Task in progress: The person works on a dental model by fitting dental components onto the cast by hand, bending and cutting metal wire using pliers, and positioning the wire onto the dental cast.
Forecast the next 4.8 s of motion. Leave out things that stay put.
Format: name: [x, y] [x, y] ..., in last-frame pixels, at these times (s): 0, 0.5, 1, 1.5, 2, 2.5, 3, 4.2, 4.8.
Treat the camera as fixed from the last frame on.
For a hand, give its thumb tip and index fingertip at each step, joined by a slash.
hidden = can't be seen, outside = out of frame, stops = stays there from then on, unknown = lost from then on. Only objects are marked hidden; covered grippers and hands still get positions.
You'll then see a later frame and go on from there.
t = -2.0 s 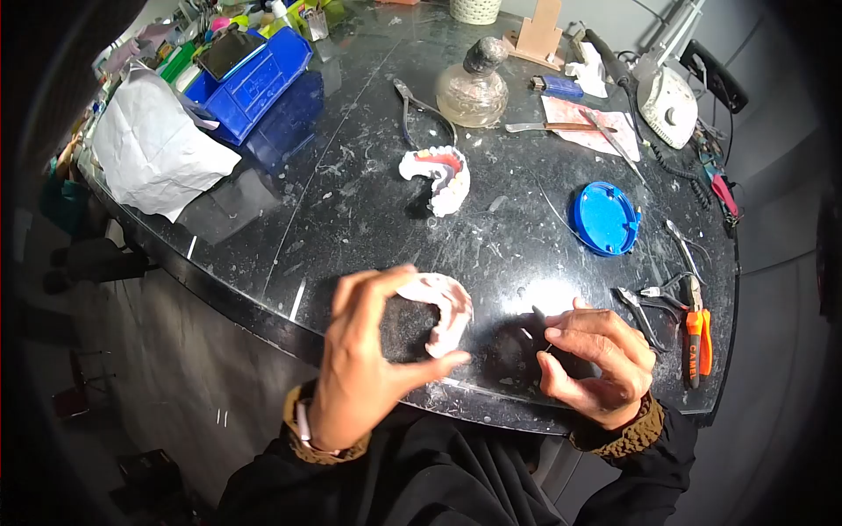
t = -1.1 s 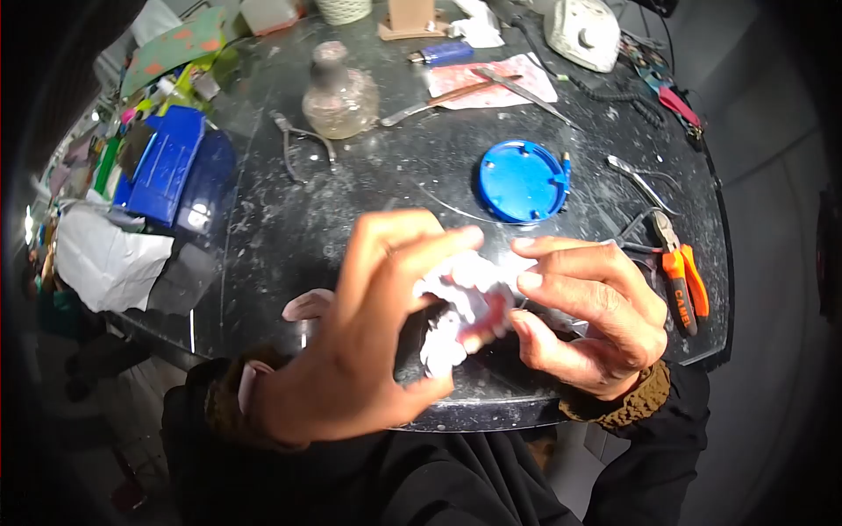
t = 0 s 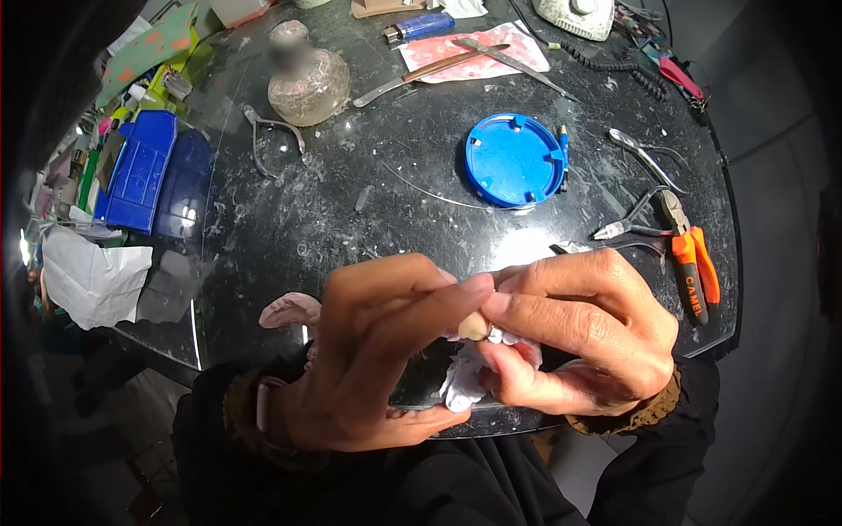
white plaster dental cast: [474, 360] [463, 354] [467, 343] [484, 371] [451, 343] [433, 344] [445, 350] [428, 325] [453, 337]
red wax partial denture: [476, 329] [473, 319] [474, 313] [456, 391] [477, 364] [463, 355] [466, 358] [447, 277] [481, 314]
left hand: [466, 367]/[487, 281] [455, 384]/[478, 258] [458, 383]/[465, 265] [458, 366]/[445, 363] [444, 370]/[383, 252] [438, 380]/[380, 233] [451, 378]/[465, 282] [433, 396]/[417, 224] [450, 353]/[447, 263]
right hand: [487, 344]/[492, 300] [488, 340]/[493, 297] [496, 336]/[494, 317] [495, 272]/[505, 257] [473, 304]/[495, 293] [491, 272]/[493, 261] [471, 318]/[472, 282] [479, 355]/[469, 332] [471, 336]/[492, 257]

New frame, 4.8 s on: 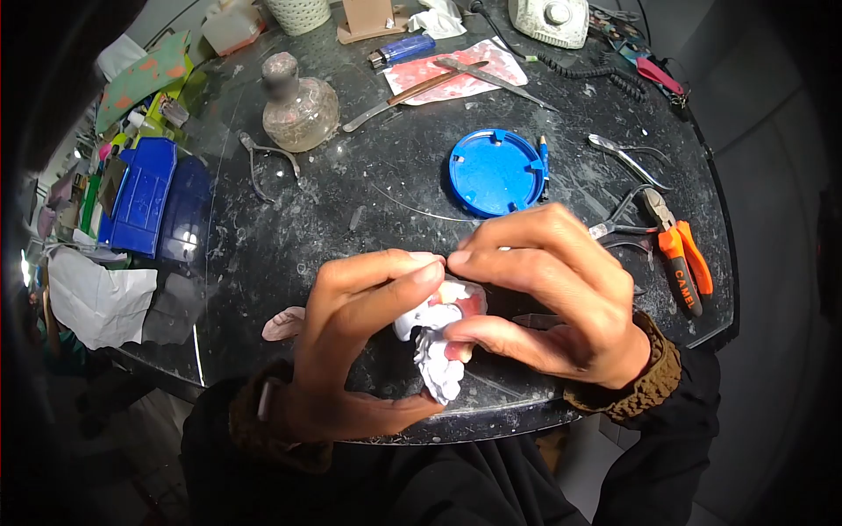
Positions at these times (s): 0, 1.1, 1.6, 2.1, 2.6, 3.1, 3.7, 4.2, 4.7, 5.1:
white plaster dental cast: [437, 335] [428, 322] [340, 247] [364, 247] [398, 274] [436, 339] [433, 339] [433, 340] [433, 342] [436, 353]
red wax partial denture: [464, 316] [444, 322] [476, 251] [508, 255] stops
small bent wire clasp: hidden hidden hidden hidden hidden [447, 346] [441, 347] [457, 351] [459, 358] [456, 361]
left hand: [443, 357]/[427, 269] [443, 377]/[441, 355] [376, 292]/[309, 213] [386, 308]/[302, 180] [420, 354]/[341, 196] [452, 399]/[421, 308] [475, 383]/[419, 332] [455, 395]/[442, 343] [456, 391]/[455, 350] [446, 403]/[452, 358]
right hand: [458, 337]/[469, 263] [454, 347]/[439, 329] [510, 247]/[517, 242] [478, 317]/[448, 298] [499, 294]/[487, 285] [452, 366]/[468, 319] [452, 375]/[458, 333] [457, 379]/[479, 336] [457, 370]/[480, 356] [452, 378]/[479, 363]

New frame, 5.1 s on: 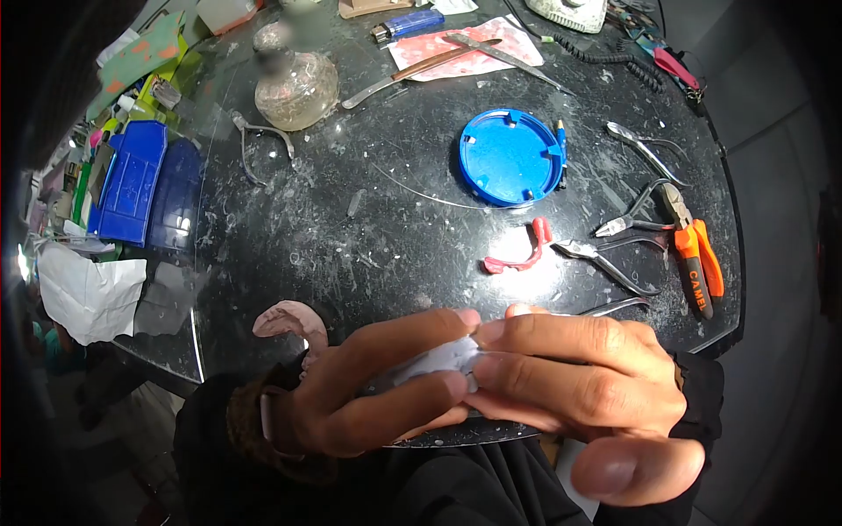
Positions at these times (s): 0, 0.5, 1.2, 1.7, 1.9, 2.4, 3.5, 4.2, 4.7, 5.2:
white plaster dental cast: [445, 360] [446, 360] [449, 358] [439, 357] [434, 353] [456, 335] [448, 343] [451, 341] [445, 332] [434, 326]
small bent wire clasp: [470, 373] [470, 377] [461, 330] [446, 325] [444, 319] [448, 337] [443, 329] [531, 276] [501, 302] [477, 292]
left hand: [453, 412]/[466, 372] [455, 402]/[456, 370] [467, 402]/[457, 312] [470, 382]/[441, 305] [470, 398]/[421, 298] [483, 405]/[441, 322] [452, 384]/[431, 294] [457, 400]/[414, 283] [452, 385]/[402, 279] [447, 371]/[407, 279]
right hand: [465, 394]/[501, 385] [477, 411]/[593, 461] [481, 352]/[594, 212] [475, 345]/[609, 189] [475, 345]/[625, 193] [468, 352]/[653, 236] [477, 342]/[661, 183] [513, 292]/[667, 119] [506, 306]/[634, 119] [486, 315]/[586, 132]

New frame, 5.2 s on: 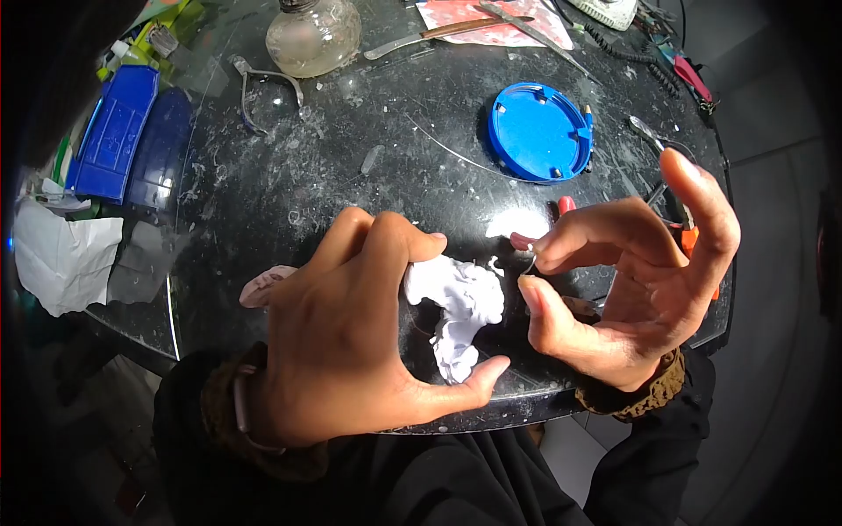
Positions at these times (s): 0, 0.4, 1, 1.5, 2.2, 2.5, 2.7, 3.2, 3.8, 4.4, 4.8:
white plaster dental cast: [463, 302] [469, 320] [469, 320] [469, 320] [469, 320] [469, 320] [469, 320] [469, 320] [469, 320] [469, 320] [460, 299]
small bent wire clasp: [530, 266] [512, 293] [487, 312] [505, 391] [524, 419] [524, 415] [529, 420] [507, 432] [528, 399] [500, 334] [503, 278]
steel wire-bending pliers: [583, 309] [583, 309] [583, 309] [611, 328] [542, 422] [540, 415] [538, 411] [524, 421] [602, 328] [599, 324] [596, 320]
left hand: [466, 353]/[442, 246] [478, 374]/[483, 272] [472, 326]/[443, 309] [504, 397]/[495, 373] [502, 420]/[511, 407] [518, 428]/[498, 403] [532, 440]/[499, 413] [527, 437]/[478, 415] [511, 415]/[491, 396] [467, 373]/[486, 327] [444, 353]/[442, 219]
right hand: [525, 293]/[665, 117] [506, 312]/[625, 261] [650, 276]/[684, 273] [600, 363]/[625, 359] [534, 455]/[511, 437] [528, 446]/[537, 437] [527, 444]/[539, 441] [526, 455]/[534, 456] [613, 368]/[633, 345] [517, 360]/[540, 341] [503, 299]/[549, 242]

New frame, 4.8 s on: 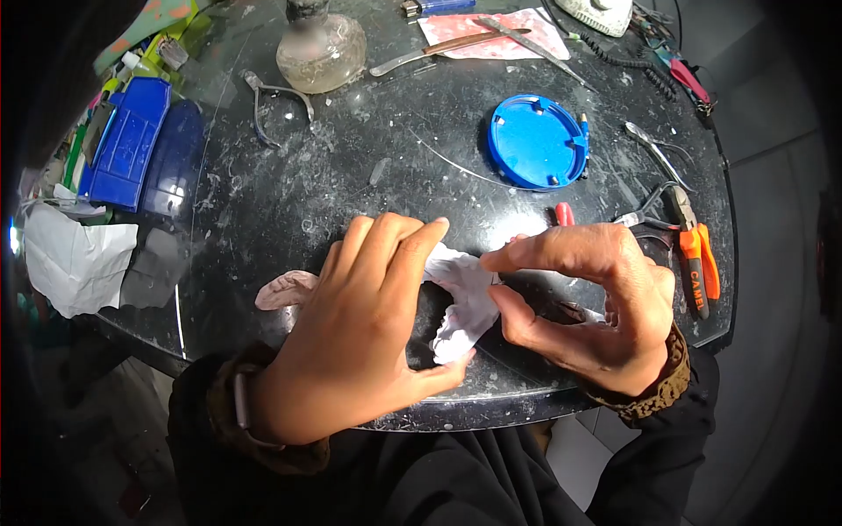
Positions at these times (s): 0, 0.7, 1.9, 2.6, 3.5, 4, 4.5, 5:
white plaster dental cast: [463, 300] [479, 337] [475, 344] [476, 342] [515, 347] [514, 351] [505, 354] [492, 342]
small bent wire clasp: [499, 277] [500, 319] hidden hidden [506, 337] [510, 342] [501, 320] [494, 300]
left hand: [448, 351]/[445, 226] [485, 382]/[515, 296] [484, 367]/[488, 356] [487, 366]/[490, 359] [489, 382]/[496, 345] [488, 390]/[502, 346] [500, 389]/[513, 326] [495, 405]/[492, 283]
right hand: [501, 297]/[537, 243] [495, 342]/[535, 314] [526, 341]/[688, 267] [535, 344]/[727, 266] [568, 336]/[774, 226] [569, 337]/[774, 208] [539, 335]/[716, 174] [512, 308]/[682, 136]

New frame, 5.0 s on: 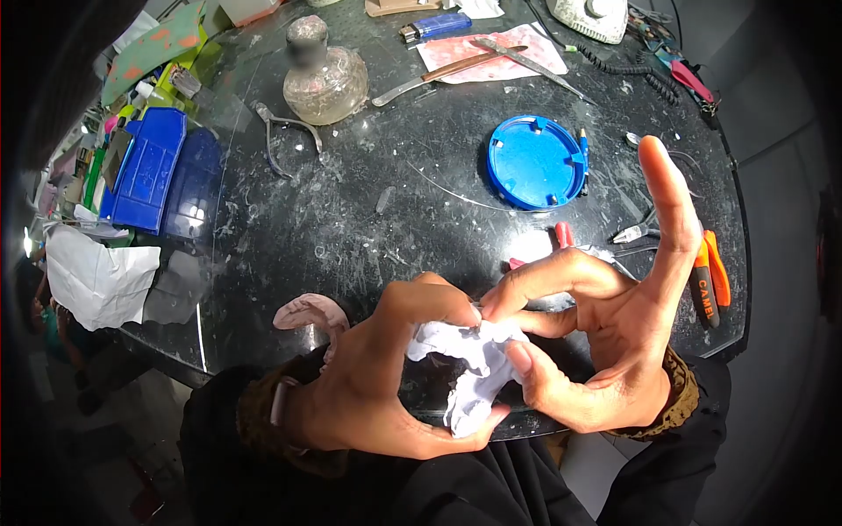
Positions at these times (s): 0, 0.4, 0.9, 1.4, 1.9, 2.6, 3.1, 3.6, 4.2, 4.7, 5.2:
white plaster dental cast: [479, 360] [477, 360] [479, 341] [490, 364] [489, 364] [487, 356] [480, 360] [479, 355] [484, 350] [495, 365] [481, 361]
left hand: [492, 418]/[477, 307] [494, 415]/[473, 302] [475, 391]/[461, 275] [488, 382]/[472, 336] [500, 393]/[465, 352] [490, 404]/[474, 259] [494, 415]/[484, 253] [481, 427]/[459, 237] [482, 415]/[460, 239] [475, 381]/[479, 320] [498, 386]/[462, 358]
right hand: [502, 328]/[664, 152] [498, 322]/[666, 137] [506, 328]/[698, 139] [502, 424]/[612, 355] [490, 433]/[710, 336] [533, 370]/[682, 163] [525, 369]/[677, 168] [534, 370]/[664, 163] [539, 380]/[672, 165] [486, 423]/[768, 331] [479, 431]/[695, 413]

